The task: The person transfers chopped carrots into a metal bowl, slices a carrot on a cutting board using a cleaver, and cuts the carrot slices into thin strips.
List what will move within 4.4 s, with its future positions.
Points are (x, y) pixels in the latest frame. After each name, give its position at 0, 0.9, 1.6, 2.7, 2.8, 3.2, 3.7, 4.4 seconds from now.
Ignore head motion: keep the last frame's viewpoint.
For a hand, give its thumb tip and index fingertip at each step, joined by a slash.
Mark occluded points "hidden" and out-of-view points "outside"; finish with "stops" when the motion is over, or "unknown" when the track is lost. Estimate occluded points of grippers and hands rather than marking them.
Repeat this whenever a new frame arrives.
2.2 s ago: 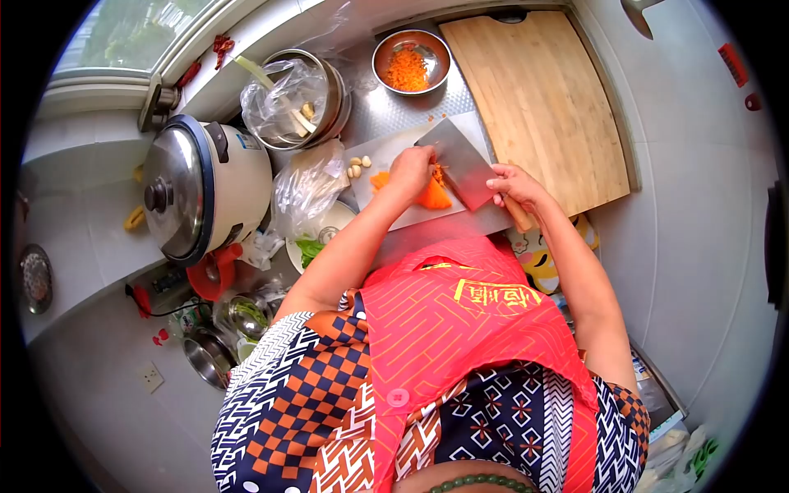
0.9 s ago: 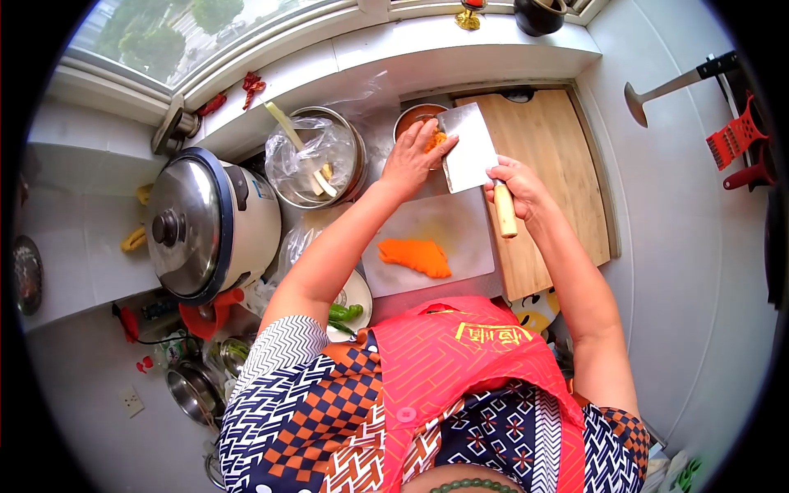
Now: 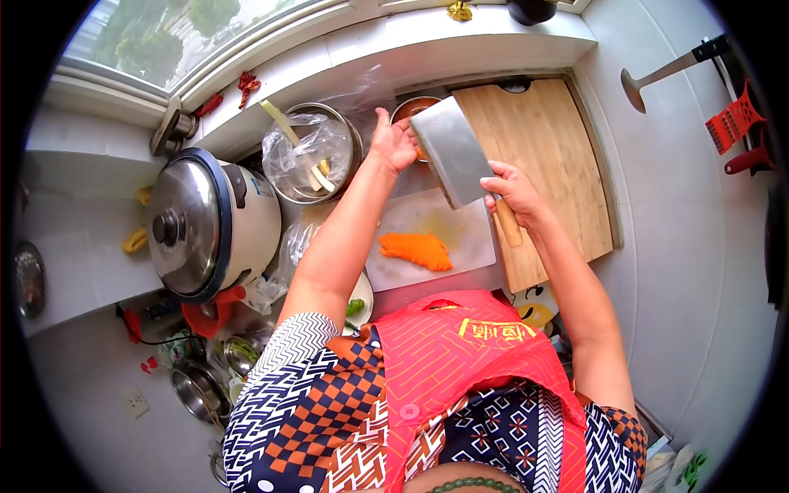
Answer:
steel cleaver with wooden handle: (454, 154) (459, 145) (472, 234) (471, 229) stops
row of overlapping carrot slices: (417, 250) (417, 250) (421, 249) (425, 232) stops
left hand: (376, 105)/(425, 112) (405, 119)/(420, 129) (440, 269)/(428, 217) (436, 254)/(426, 217) (418, 253)/(410, 221) (400, 249)/(394, 240) (387, 239)/(387, 234) (388, 247)/(381, 245)
right hand: (481, 182)/(471, 170) (485, 170)/(476, 159) (494, 264)/(489, 252) (493, 259)/(492, 242) (494, 259)/(492, 243) (495, 257)/(493, 242) stops

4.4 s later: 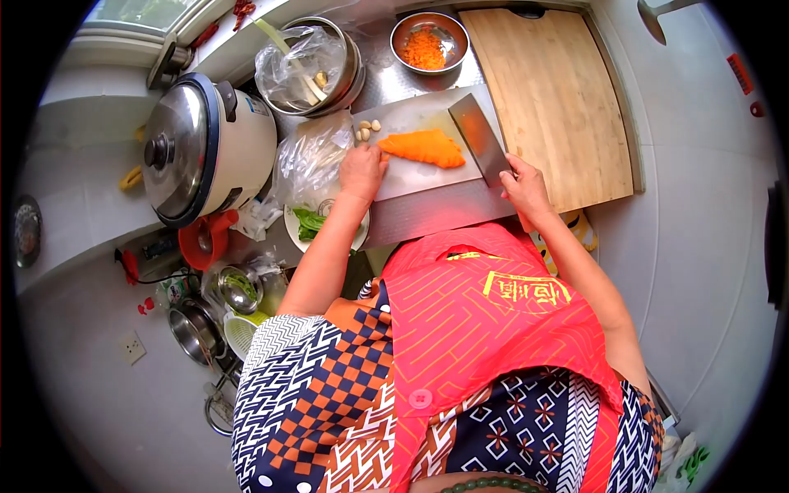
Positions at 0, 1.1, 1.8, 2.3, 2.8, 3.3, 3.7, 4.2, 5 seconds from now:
steel cleaver with wooden handle: (480, 141) (480, 143) (481, 142) (482, 142) (483, 142) (484, 141) (483, 142) (468, 143) (455, 150)
row of overlapping carrot slices: (423, 148) (423, 149) (424, 150) (424, 149) (426, 149) (426, 148) (429, 148) (420, 147) (405, 139)
left hand: (385, 160)/(377, 158) (376, 142)/(377, 141) (385, 150)/(384, 156) (377, 146)/(379, 149) (389, 158)/(388, 137) (389, 154)/(390, 137) (409, 152)/(424, 139) (442, 158)/(449, 151) (441, 154)/(449, 144)
right hand: (504, 173)/(504, 155) (503, 175)/(503, 158) (504, 176)/(505, 158) (505, 175)/(506, 157) (507, 175)/(507, 157) (507, 174)/(507, 156) (504, 176)/(503, 159) (493, 181)/(484, 163) (487, 192)/(479, 172)

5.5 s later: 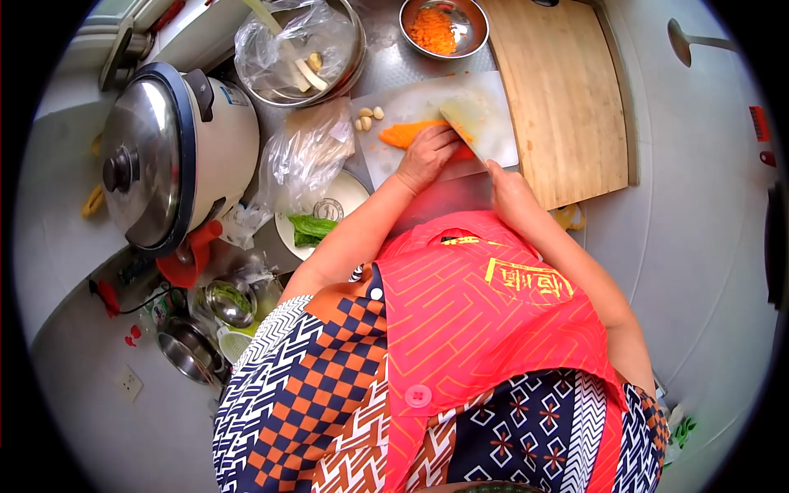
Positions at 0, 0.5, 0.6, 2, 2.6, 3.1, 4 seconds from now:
steel cleaver with wooden handle: (465, 137) (471, 143) (476, 149) (479, 151) (468, 137) (476, 151) (462, 134)
right hand: (496, 185)/(488, 167) (507, 187)/(496, 169) (511, 192)/(500, 174) (511, 195)/(502, 182) (498, 180)/(494, 175) (510, 193)/(501, 183) (495, 175)/(489, 168)

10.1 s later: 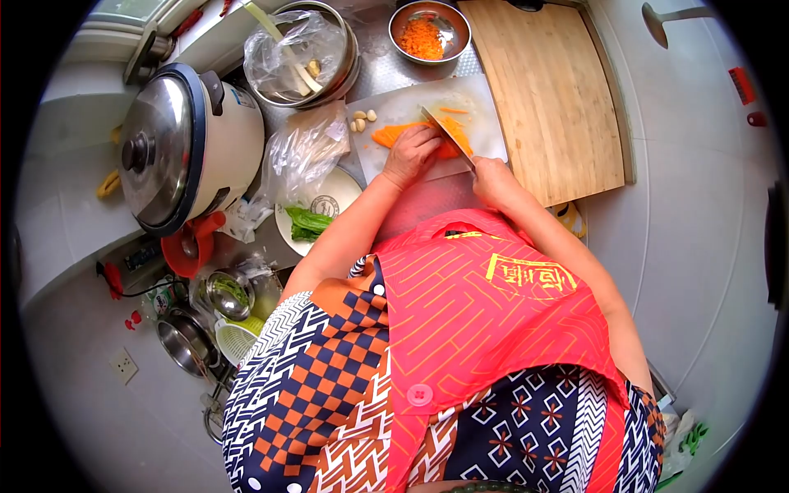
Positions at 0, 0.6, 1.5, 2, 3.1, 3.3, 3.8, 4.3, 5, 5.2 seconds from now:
right hand: (479, 176)/(473, 168) (490, 188)/(485, 182) (477, 177)/(472, 168) (476, 178)/(473, 171) (476, 180)/(472, 172) (474, 177)/(469, 166) (476, 176)/(470, 167) (484, 180)/(474, 175) (485, 184)/(478, 180) (474, 180)/(471, 174)

